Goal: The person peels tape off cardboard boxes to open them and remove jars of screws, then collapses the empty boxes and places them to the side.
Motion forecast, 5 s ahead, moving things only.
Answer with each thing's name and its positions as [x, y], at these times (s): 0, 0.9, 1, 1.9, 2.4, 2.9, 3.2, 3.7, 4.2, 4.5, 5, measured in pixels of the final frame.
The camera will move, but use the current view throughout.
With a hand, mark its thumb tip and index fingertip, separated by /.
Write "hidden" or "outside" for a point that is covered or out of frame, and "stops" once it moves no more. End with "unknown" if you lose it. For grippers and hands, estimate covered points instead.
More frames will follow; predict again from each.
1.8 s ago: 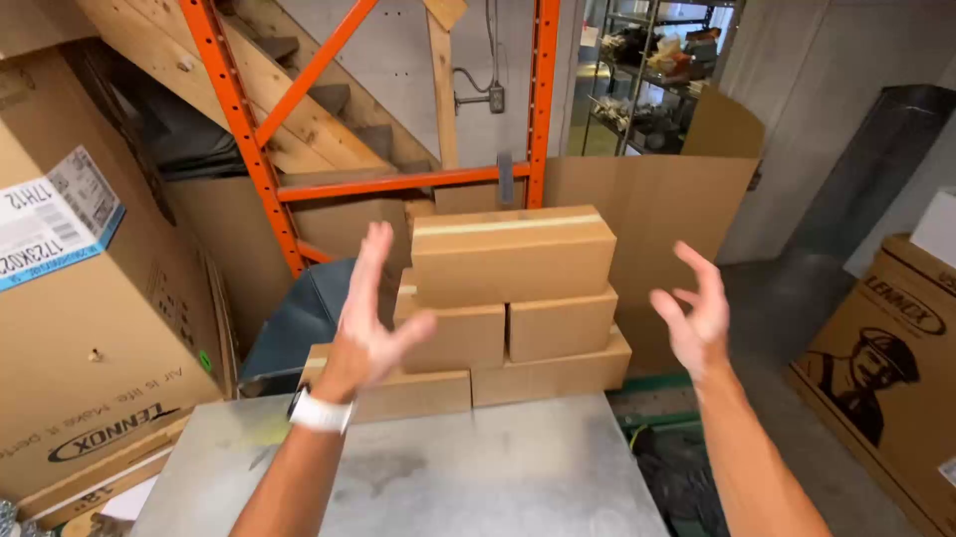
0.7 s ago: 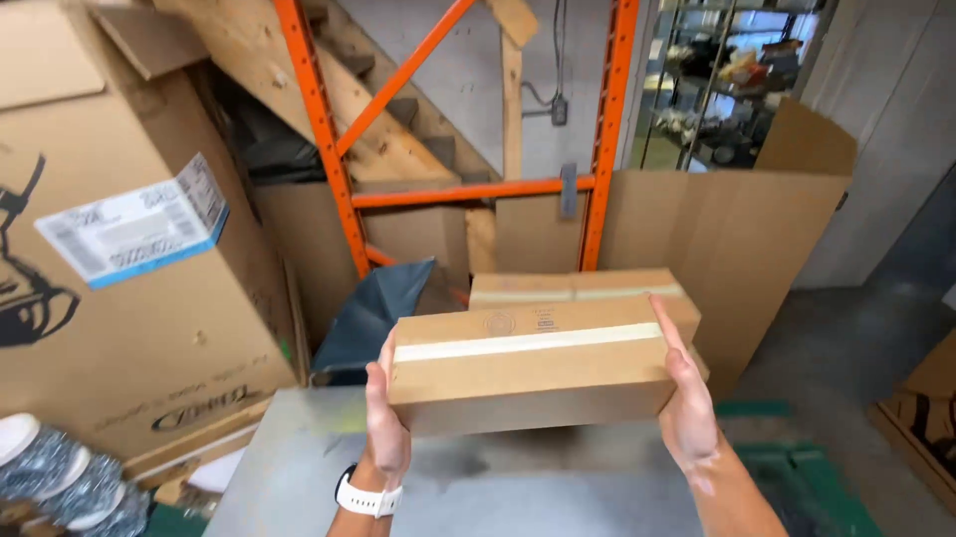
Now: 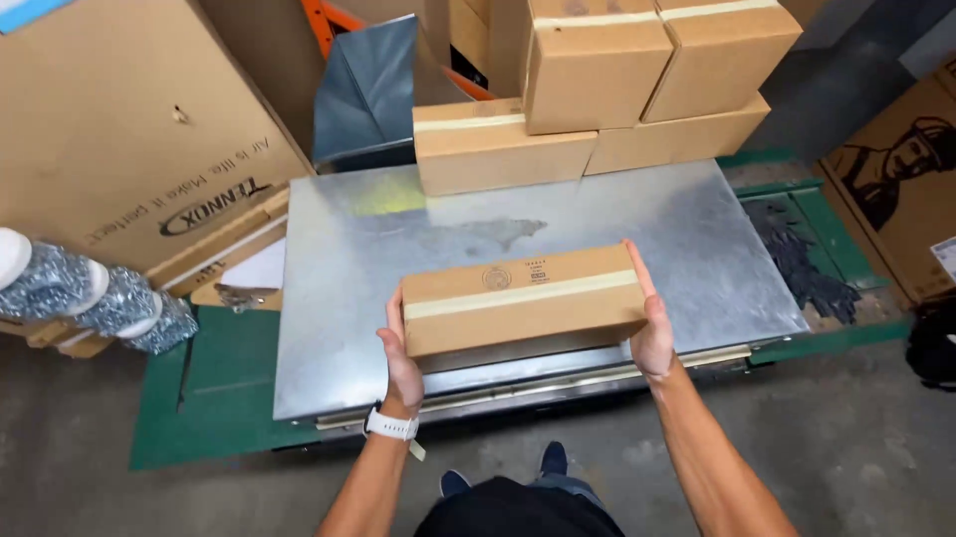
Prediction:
long cardboard box: [523, 306] [508, 320] [505, 321] [505, 318] [505, 318] [505, 319] [508, 315] [529, 304] [489, 319] [477, 331] [521, 328]
strip of masking tape: [521, 294] [499, 313] [496, 315] [490, 316] [489, 317] [487, 318] [492, 313] [499, 309] [464, 310] [452, 323] [436, 328]
left hand: [376, 330]/[409, 277] [411, 323]/[415, 308] [413, 329]/[412, 309] [414, 340]/[414, 321] [408, 337]/[412, 328] [400, 335]/[404, 336] [391, 311]/[411, 356] [416, 316]/[412, 331] [377, 310]/[388, 318] [376, 317]/[381, 324] [428, 329]/[396, 302]
right hand: [653, 300]/[624, 247] [604, 305]/[632, 269] [606, 305]/[631, 272] [609, 304]/[628, 277] [609, 305]/[629, 278] [608, 307]/[628, 279] [608, 304]/[630, 273] [609, 300]/[632, 272] [439, 271]/[434, 234] [398, 319]/[399, 310] [402, 307]/[400, 304]

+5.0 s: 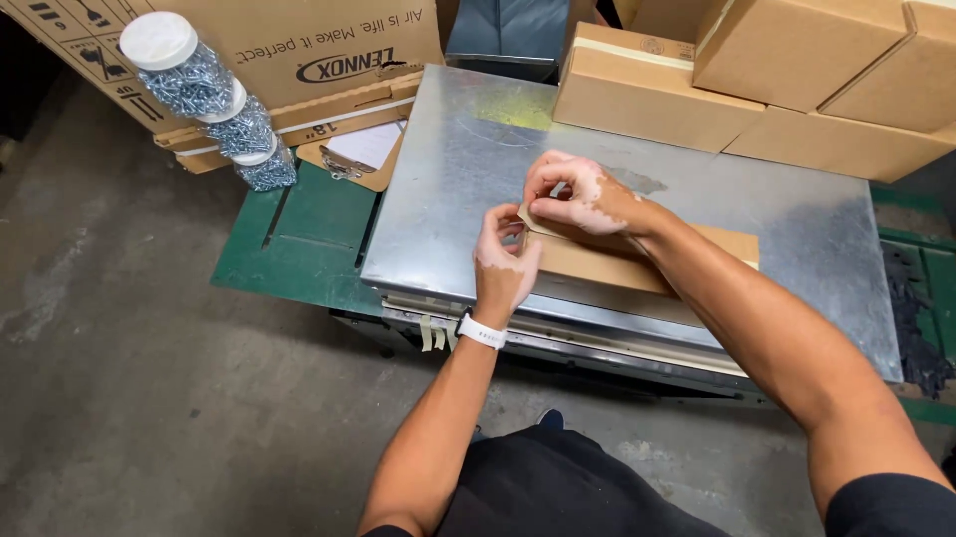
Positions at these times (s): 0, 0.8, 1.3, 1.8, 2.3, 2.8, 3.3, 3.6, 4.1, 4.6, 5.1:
long cardboard box: [642, 268] [634, 253] [634, 254] [636, 255] [636, 254] [638, 254] [639, 257] [638, 258] [641, 265] [625, 257] [626, 258]
strip of masking tape: [575, 234] [649, 248] [656, 250] [659, 253] [668, 252] [593, 235] [604, 239] [607, 239] [636, 236] [838, 239] outside
left hand: [536, 243]/[515, 208] [487, 178]/[510, 203] [535, 183]/[519, 212] [532, 209]/[526, 222] [517, 183]/[509, 211] [550, 208]/[560, 209] [543, 217]/[538, 219] [476, 133]/[456, 134] [600, 244]/[601, 191] [709, 283]/[711, 219] [737, 283]/[738, 220]
right hand: [530, 210]/[529, 207] [522, 215]/[533, 220] [542, 220]/[555, 225] [554, 225]/[565, 229] [571, 224]/[579, 233] [594, 202]/[597, 212] [624, 206]/[627, 213] [628, 205]/[631, 213] [716, 195]/[717, 197] outside outside

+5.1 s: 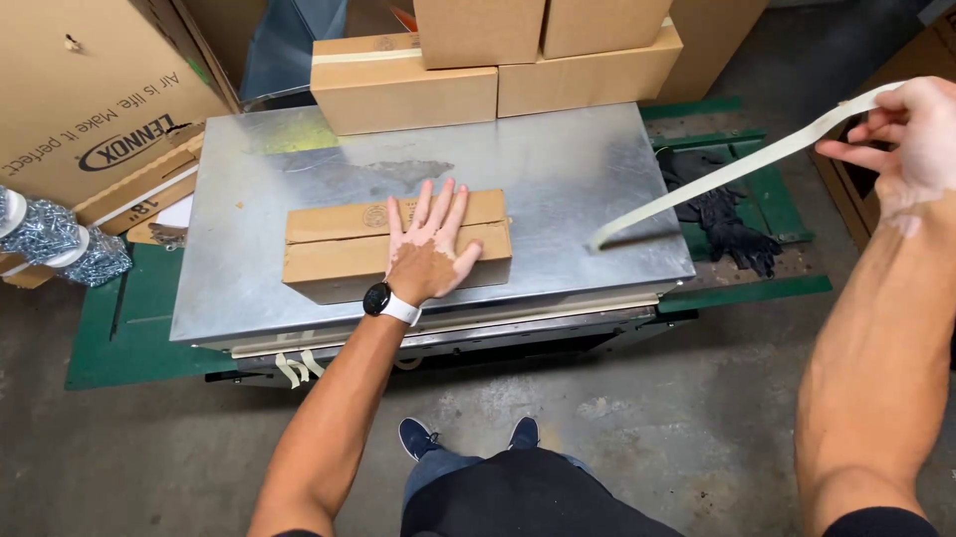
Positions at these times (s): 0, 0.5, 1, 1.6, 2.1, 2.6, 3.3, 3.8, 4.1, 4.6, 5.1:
long cardboard box: [397, 246] [396, 247] [396, 247] [396, 247] [396, 247] [396, 247] [396, 247] [410, 229] [410, 228] [421, 231] [424, 230]
strip of masking tape: [732, 170] [669, 135] [447, 307] [204, 406] [255, 386] [270, 383] [237, 372] stops
left hand: [486, 239]/[472, 182] [686, 142]/[665, 121] [402, 272]/[392, 266] [193, 429]/[206, 422] [246, 399]/[256, 402] [281, 390]/[290, 395] [182, 393]/[175, 400] [325, 237]/[322, 183] [354, 266]/[330, 187] [286, 239]/[284, 193] [316, 177]/[313, 195]
right hand: [872, 105]/[869, 112] [685, 110]/[711, 86] [385, 313]/[353, 255] [178, 394]/[181, 391] [238, 367]/[244, 368] [231, 390]/[232, 377] [176, 396]/[147, 371] [482, 227]/[471, 181] [455, 248]/[449, 168] [525, 247]/[531, 181] [449, 193]/[463, 195]

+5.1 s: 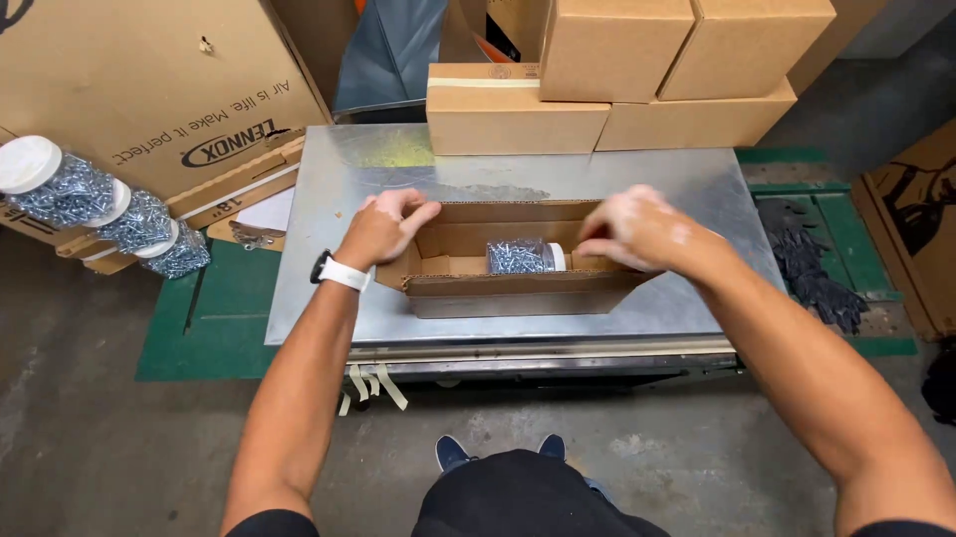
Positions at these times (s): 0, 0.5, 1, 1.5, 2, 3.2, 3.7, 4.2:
long cardboard box: [523, 261] [523, 264] [541, 260] [528, 245] [542, 236] stops
white-lidded jar of screws: [524, 258] [519, 267] [467, 264] [483, 241] [530, 172] [168, 283] [168, 283] [170, 296]
left hand: [438, 204]/[426, 218] [430, 219]/[415, 237] [438, 218]/[438, 227] [435, 218]/[424, 234] [540, 233]/[504, 121] [193, 280]/[127, 291] [191, 281]/[131, 292] [368, 238]/[383, 217]
right hand: [577, 233]/[586, 235] [554, 298]/[544, 259] [463, 272]/[493, 260] [452, 251]/[514, 219] [520, 185]/[568, 141] unknown

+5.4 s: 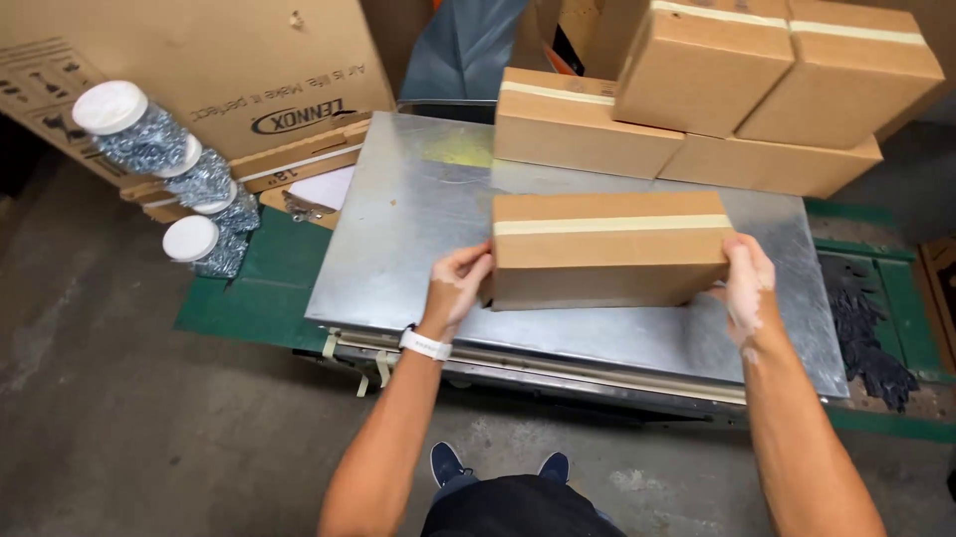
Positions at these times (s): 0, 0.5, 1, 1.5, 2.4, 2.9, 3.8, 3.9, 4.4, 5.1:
long cardboard box: [609, 249] [611, 247] [612, 251] [614, 251] [615, 253] [613, 253] [618, 247] [617, 248] [597, 253] [544, 269]
strip of masking tape: [612, 224] [611, 225] [613, 229] [614, 230] [614, 233] [611, 230] [608, 226] [608, 227] [579, 230] [479, 231]
left hand: [488, 252]/[487, 245] [488, 258]/[490, 247] [492, 265]/[491, 252] [494, 267]/[492, 250] [490, 266]/[491, 259] [487, 259]/[487, 265] [479, 254]/[484, 256] [471, 251]/[480, 255] [448, 229]/[461, 232] [477, 247]/[457, 204]
right hand: [726, 239]/[716, 236] [734, 245]/[718, 245] [735, 248]/[720, 248] [736, 248]/[721, 249] [735, 249]/[720, 246] [717, 239]/[710, 233] [704, 237]/[707, 233] [704, 238]/[707, 234] [495, 226]/[488, 194] [461, 190]/[462, 187]

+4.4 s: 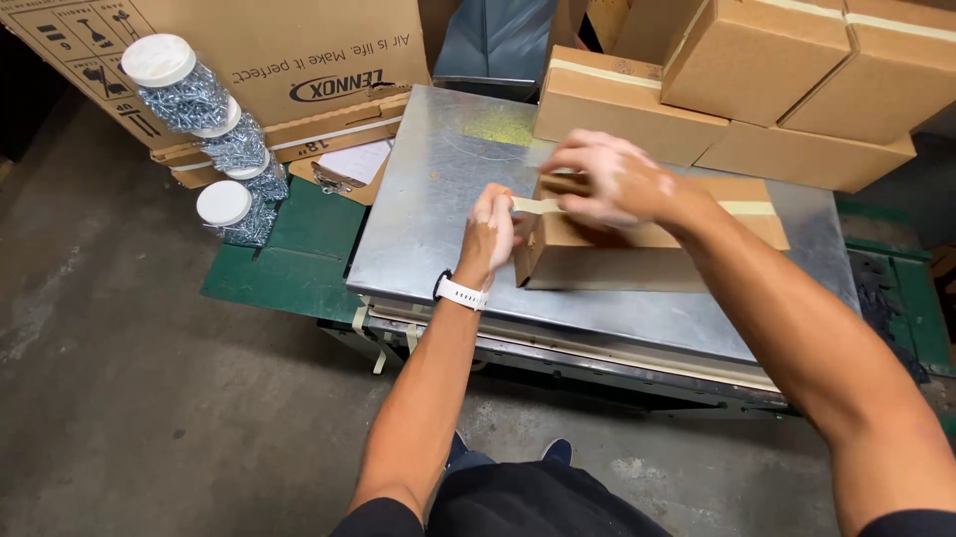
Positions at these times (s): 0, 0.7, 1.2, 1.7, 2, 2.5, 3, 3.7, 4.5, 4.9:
long cardboard box: [650, 234] [600, 246] [603, 245] [559, 235] [540, 243] [566, 194] stops
strip of masking tape: [642, 207] [559, 199] [832, 183] outside outside outside [424, 378] [320, 338] [309, 338] [322, 333]
left hand: [509, 201]/[518, 205] [546, 217]/[526, 174] [619, 224]/[626, 200] [650, 223]/[646, 194] [604, 213]/[607, 197] [829, 246]/[797, 175] [430, 383]/[441, 372] [361, 372]/[362, 374] [364, 362]/[351, 356] [346, 384]/[338, 387]
right hand: [565, 198]/[558, 165] [540, 158]/[540, 155] [946, 122]/[953, 115] outside outside [910, 181]/[917, 166] [440, 270]/[443, 264] [352, 303]/[357, 305] [338, 316]/[339, 310] [330, 337]/[343, 297]

